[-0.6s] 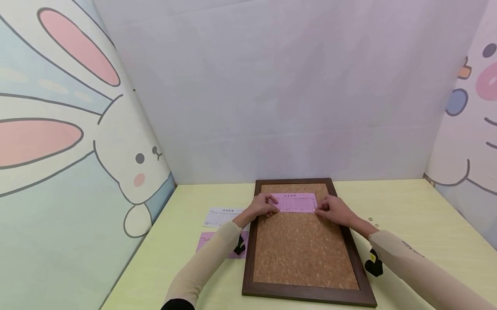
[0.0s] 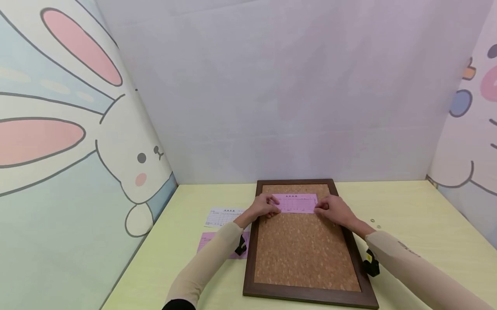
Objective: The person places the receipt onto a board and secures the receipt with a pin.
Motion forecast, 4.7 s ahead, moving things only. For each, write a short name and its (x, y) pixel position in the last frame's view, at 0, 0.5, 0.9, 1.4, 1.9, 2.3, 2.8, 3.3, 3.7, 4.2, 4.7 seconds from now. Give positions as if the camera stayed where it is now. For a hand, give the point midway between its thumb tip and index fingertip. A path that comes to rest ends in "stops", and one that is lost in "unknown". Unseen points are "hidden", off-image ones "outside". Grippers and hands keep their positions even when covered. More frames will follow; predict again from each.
copper-orange thumbtack: (315, 211) (314, 211) (309, 214) (313, 209) (310, 213) (312, 211) (312, 214) (304, 200) (295, 199) (296, 202) (295, 204)
right hand: (317, 213) (317, 213) (312, 217) (318, 212) (313, 217) (316, 214) (315, 217) (307, 204) (299, 202) (300, 205) (298, 206)

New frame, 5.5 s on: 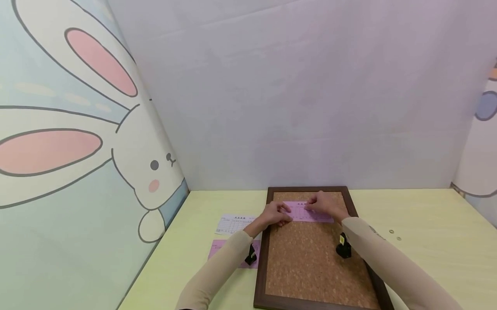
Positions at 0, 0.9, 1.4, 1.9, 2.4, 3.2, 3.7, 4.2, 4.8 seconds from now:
copper-orange thumbtack: (305, 208) (306, 208) (306, 208) (309, 206) (326, 214) (321, 212) (323, 212) (324, 215) (313, 210)
right hand: (309, 211) (310, 211) (309, 211) (313, 209) (334, 209) (324, 214) (326, 215) (327, 218) (316, 212)

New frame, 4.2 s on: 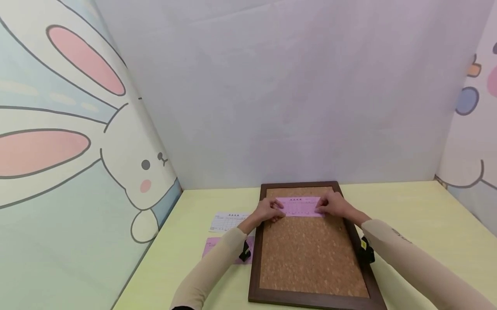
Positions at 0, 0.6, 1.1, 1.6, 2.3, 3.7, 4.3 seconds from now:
copper-orange thumbtack: (316, 209) (305, 206) (296, 204) stops
right hand: (319, 212) (308, 207) (299, 207) (300, 207) (300, 205) (333, 202) (368, 214)

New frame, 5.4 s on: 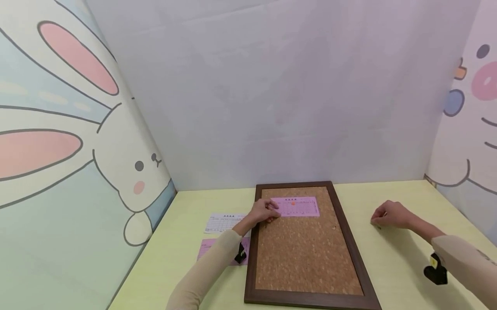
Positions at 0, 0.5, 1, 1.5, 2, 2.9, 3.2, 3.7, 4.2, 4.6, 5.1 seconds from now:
metallic thumbtack: (372, 222) (365, 216) (350, 213) (340, 211) (334, 210) (333, 211) (333, 211) (329, 210) (325, 211) stops
right hand: (378, 226) (370, 220) (355, 216) (344, 215) (336, 213) (336, 214) (335, 214) (333, 214) (328, 217) stops

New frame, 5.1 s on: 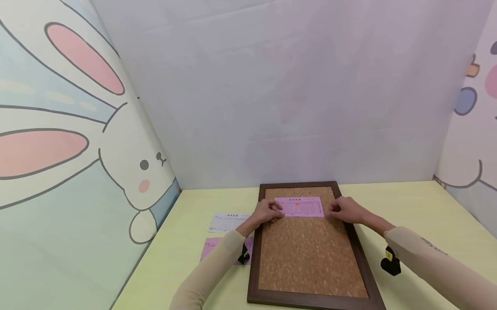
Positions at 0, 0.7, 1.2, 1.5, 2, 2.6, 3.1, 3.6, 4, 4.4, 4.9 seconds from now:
metallic thumbtack: (327, 214) (328, 213) (327, 213) (327, 211) (324, 211) (321, 206) (322, 200) stops
right hand: (331, 218) (332, 219) (332, 217) (331, 215) (327, 215) (326, 210) (326, 204) (324, 201) (321, 201) (322, 200) (326, 201)

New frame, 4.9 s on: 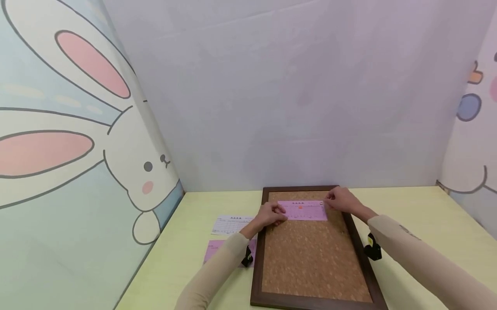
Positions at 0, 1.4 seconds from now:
right hand: (328, 204) (336, 212)

